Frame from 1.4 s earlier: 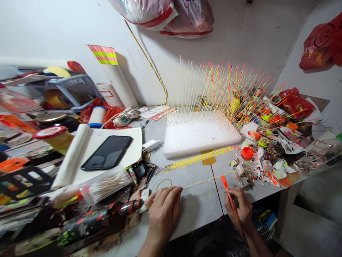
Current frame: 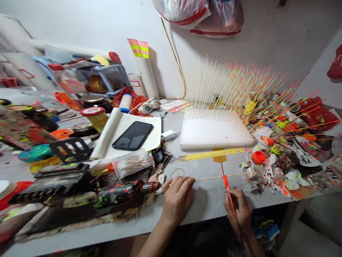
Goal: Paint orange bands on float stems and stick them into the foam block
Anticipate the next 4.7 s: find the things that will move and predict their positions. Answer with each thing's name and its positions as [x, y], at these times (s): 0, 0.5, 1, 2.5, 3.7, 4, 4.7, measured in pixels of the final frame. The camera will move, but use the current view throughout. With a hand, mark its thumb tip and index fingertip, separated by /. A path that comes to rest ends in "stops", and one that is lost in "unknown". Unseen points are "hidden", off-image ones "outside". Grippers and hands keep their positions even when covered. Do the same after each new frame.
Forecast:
orange-tipped paintbrush: [231, 203] [229, 207] [222, 206] [231, 205] [213, 208] [213, 208] [202, 213]
thin banded float stem: [215, 177] [214, 178] [212, 179] [214, 178] [207, 180] stops
left hand: [190, 182]/[195, 182] [190, 182]/[195, 183] [191, 183]/[195, 183] [189, 183]/[194, 183] [180, 185]/[186, 185] stops
right hand: [229, 196]/[227, 194] [226, 203]/[224, 203] [220, 198]/[218, 198] [229, 202]/[227, 201] [211, 201]/[209, 200] [212, 201]/[210, 201] [202, 204]/[198, 205]

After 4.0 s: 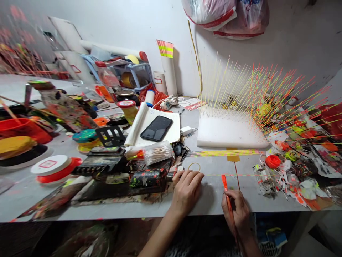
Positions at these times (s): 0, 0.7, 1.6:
orange-tipped paintbrush: [229, 202] [219, 205] [215, 207]
right hand: [228, 196]/[226, 195] [219, 197]/[215, 196] [215, 203]/[212, 201]

